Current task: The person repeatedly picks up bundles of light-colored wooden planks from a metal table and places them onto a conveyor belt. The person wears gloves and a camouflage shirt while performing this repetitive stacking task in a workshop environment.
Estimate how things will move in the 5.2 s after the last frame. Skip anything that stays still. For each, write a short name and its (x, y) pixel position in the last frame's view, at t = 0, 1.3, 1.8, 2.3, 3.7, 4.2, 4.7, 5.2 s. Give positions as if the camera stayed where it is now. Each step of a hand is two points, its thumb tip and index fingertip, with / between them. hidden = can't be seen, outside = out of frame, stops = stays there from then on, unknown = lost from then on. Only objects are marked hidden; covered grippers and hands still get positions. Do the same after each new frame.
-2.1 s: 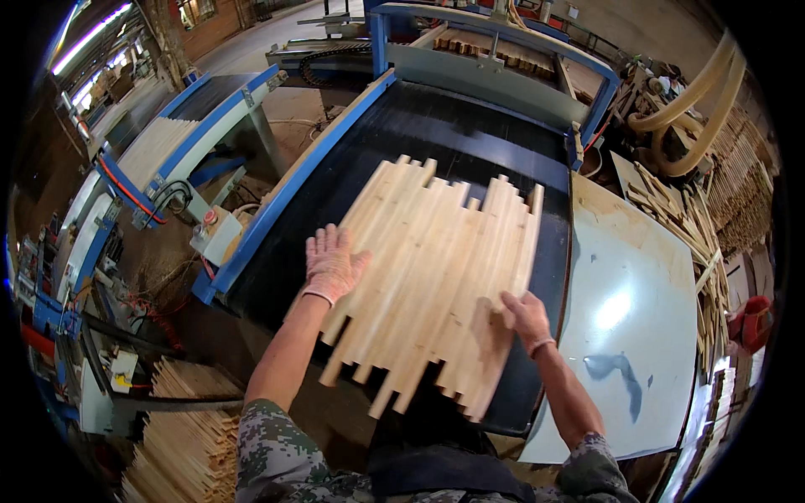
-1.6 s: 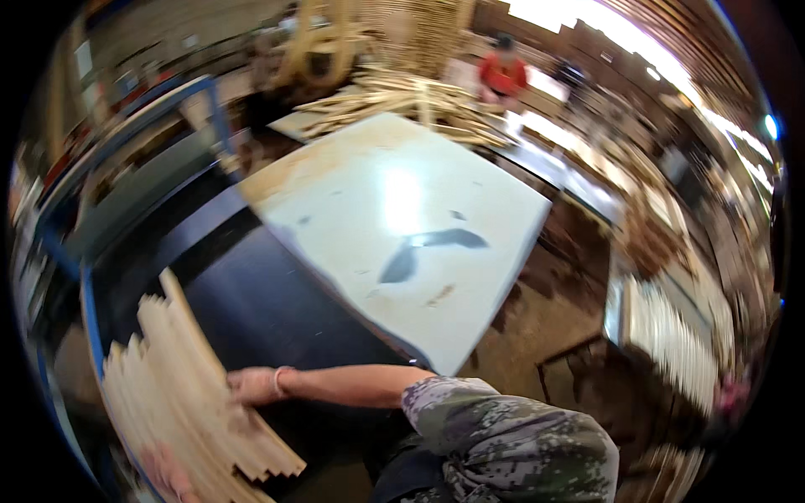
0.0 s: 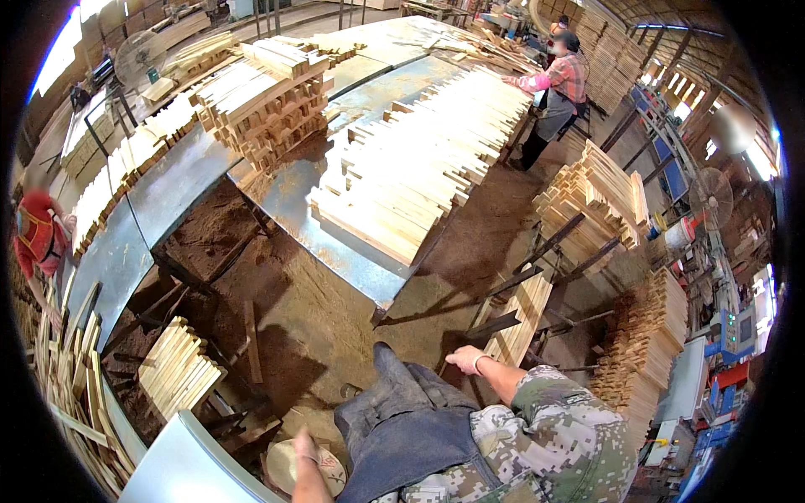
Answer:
bundle of light wooden planks: (377, 201) (373, 196) (364, 203) (362, 223) outside hidden hidden hidden
left hand: (305, 426)/(310, 431) (311, 257)/(317, 266) (298, 258)/(308, 266) (322, 281)/(323, 285) outside unknown
right hand: (446, 363)/(457, 366) (451, 204)/(453, 207) (410, 179)/(413, 175) (417, 208)/(413, 212) outside/(239, 501) outside unknown

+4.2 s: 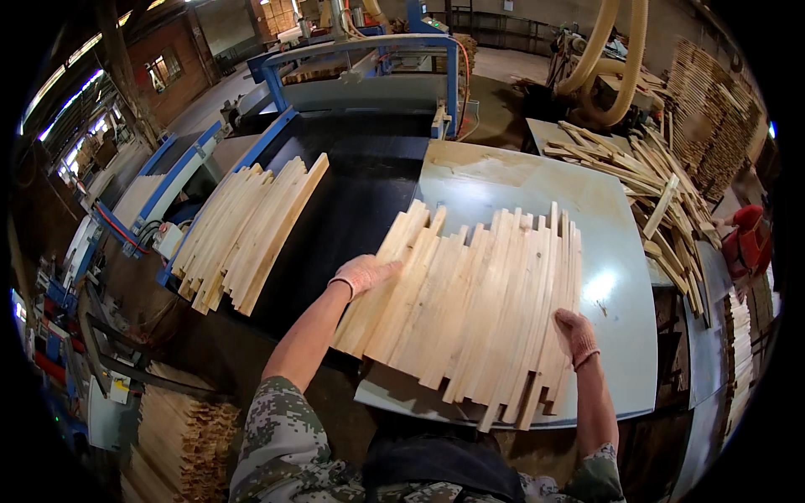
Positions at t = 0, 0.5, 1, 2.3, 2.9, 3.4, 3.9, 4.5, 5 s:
bundle of light wooden planks: (465, 308) (363, 244) (331, 240) (329, 244) (259, 234) stops
small bundle of light wooden planks: hidden hidden hidden (464, 263) (457, 254) (469, 249) (440, 302) stops
left hand: (399, 266)/(376, 269) (315, 259)/(288, 243) (317, 268)/(298, 242) (315, 270)/(299, 244) (213, 237)/(185, 224) (186, 248)/(169, 237) (208, 369)/(219, 376) (285, 435)/(287, 443) (317, 393)/(314, 404)
right hand: (561, 312)/(556, 313) (445, 253)/(446, 259) (420, 253)/(459, 233) (408, 250)/(420, 244) (445, 260)/(449, 233) (461, 269)/(470, 236) (419, 312)/(426, 282) (410, 309)/(424, 277) (299, 407)/(303, 381)

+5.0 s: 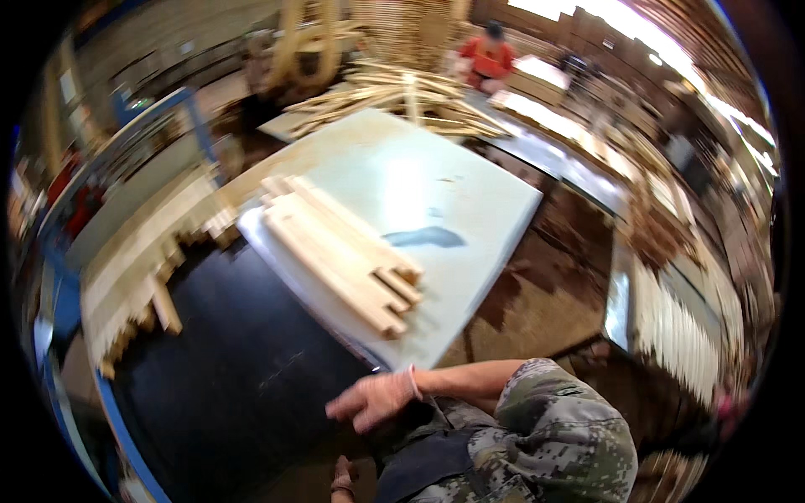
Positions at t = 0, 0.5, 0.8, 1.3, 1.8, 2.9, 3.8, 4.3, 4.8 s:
left hand: (345, 454)/(356, 463) (386, 408)/(385, 421) (404, 360)/(399, 369) (470, 324)/(463, 331) (541, 241)/(539, 244) (549, 207)/(547, 211) (575, 148)/(568, 136) (579, 153)/(576, 144) (592, 162)/(585, 161)
right hand: (362, 428)/(331, 413) (500, 368)/(499, 366) (531, 397)/(528, 398) (540, 393)/(537, 398) (581, 308)/(578, 315) (590, 238)/(587, 244) (600, 168)/(607, 171) (593, 161)/(602, 161) (594, 162)/(596, 166)

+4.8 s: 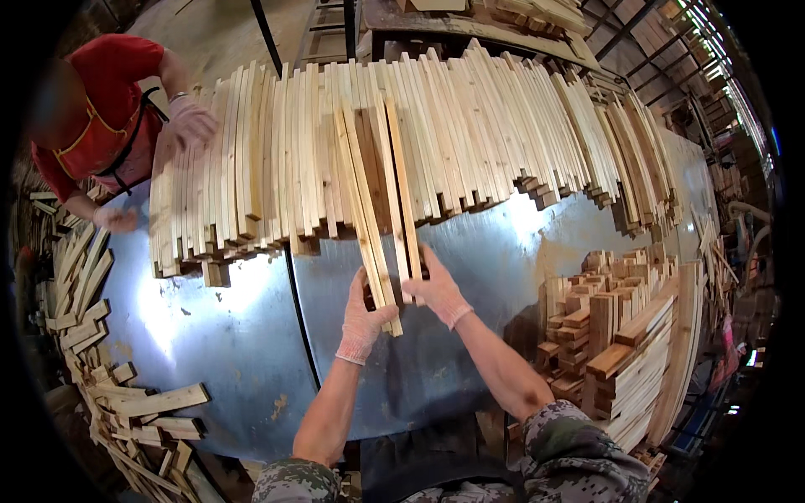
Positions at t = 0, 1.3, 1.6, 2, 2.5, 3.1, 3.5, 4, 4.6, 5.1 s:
handful of wide wooden planks: (377, 207) (428, 414) (424, 419) (417, 419) (363, 452) outside outside outside stops
left hand: (396, 311)/(370, 268) (438, 456)/(438, 435) (435, 454)/(433, 433) (449, 448)/(431, 423) (434, 482)/(401, 459) outside outside (314, 499)/(315, 502) (313, 500)/(312, 498) (305, 453)/(302, 444)
right hand: (405, 285)/(416, 244) (457, 437)/(452, 423) (456, 442)/(444, 429) (440, 460)/(437, 438) (426, 494)/(423, 455) outside (400, 495)/(393, 469) (394, 494)/(392, 471) (383, 493)/(384, 472) (398, 409)/(413, 375)

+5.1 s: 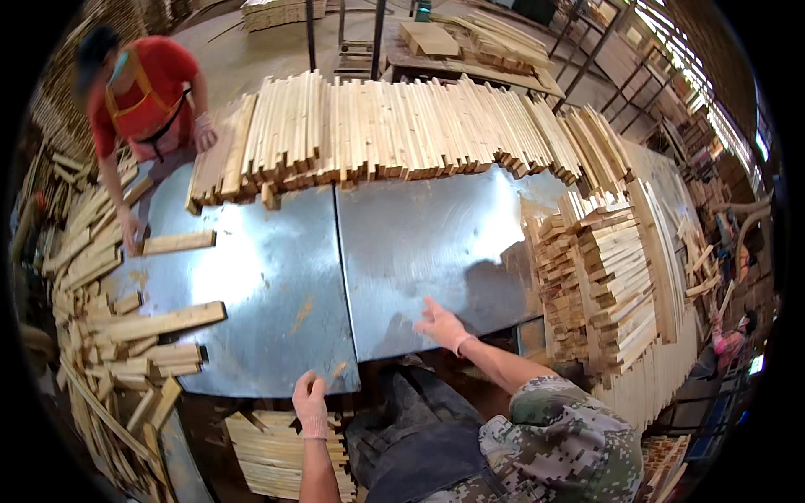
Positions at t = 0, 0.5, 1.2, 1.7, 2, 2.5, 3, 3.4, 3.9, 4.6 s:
bundle of light wooden planks: (400, 130) (400, 130) (398, 144) (412, 252) (420, 281) (417, 287) (427, 329) (395, 377) outside outside
left hand: (319, 381)/(316, 375) (351, 206)/(331, 204) (335, 214)/(328, 218) (361, 371)/(354, 367) (367, 388)/(352, 379) (357, 303)/(340, 296) (386, 354)/(376, 346) (369, 432)/(348, 420) outside unknown
right hand: (417, 326)/(429, 298) (449, 185)/(463, 169) (454, 194)/(458, 177) (491, 337)/(497, 318) (495, 357)/(500, 337) (482, 285)/(490, 270) (494, 312)/(484, 311) (468, 336)/(453, 332) outside/(346, 484) outside

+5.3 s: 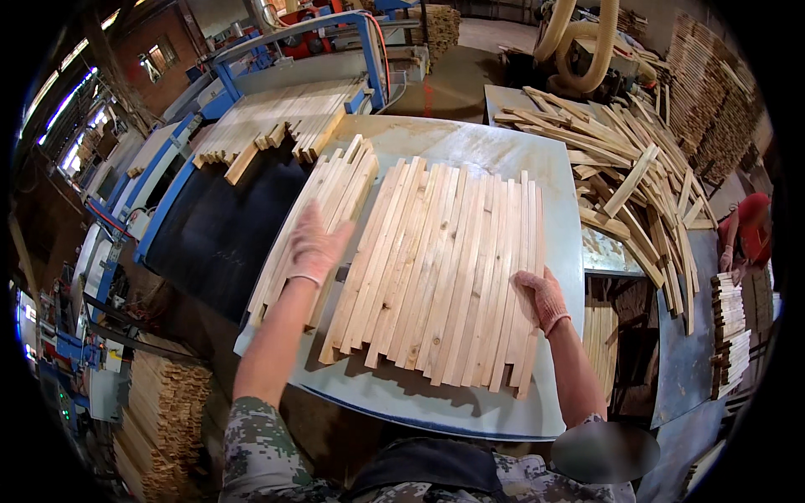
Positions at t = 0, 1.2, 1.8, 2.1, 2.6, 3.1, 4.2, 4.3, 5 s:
small bundle of light wooden planks: (314, 226) (321, 231) (321, 228) (330, 224) (333, 225) (335, 227) (354, 232) (348, 228) (213, 216)
bundle of light wooden planks: (440, 270) (408, 255) (402, 250) (409, 241) (412, 247) (414, 249) (421, 256) (416, 250) (245, 235)
left hand: (349, 230)/(312, 204) (310, 240)/(289, 235) (313, 243)/(291, 234) (320, 243)/(295, 236) (316, 240)/(295, 231) (320, 242)/(295, 231) (321, 252)/(302, 225) (312, 249)/(296, 223) (204, 223)/(199, 213)
right hand: (521, 276)/(524, 264) (501, 251)/(539, 249) (507, 250)/(541, 248) (514, 251)/(542, 247) (519, 246)/(549, 240) (519, 248)/(549, 243) (539, 244)/(549, 268) (534, 245)/(540, 272) (308, 235)/(314, 252)

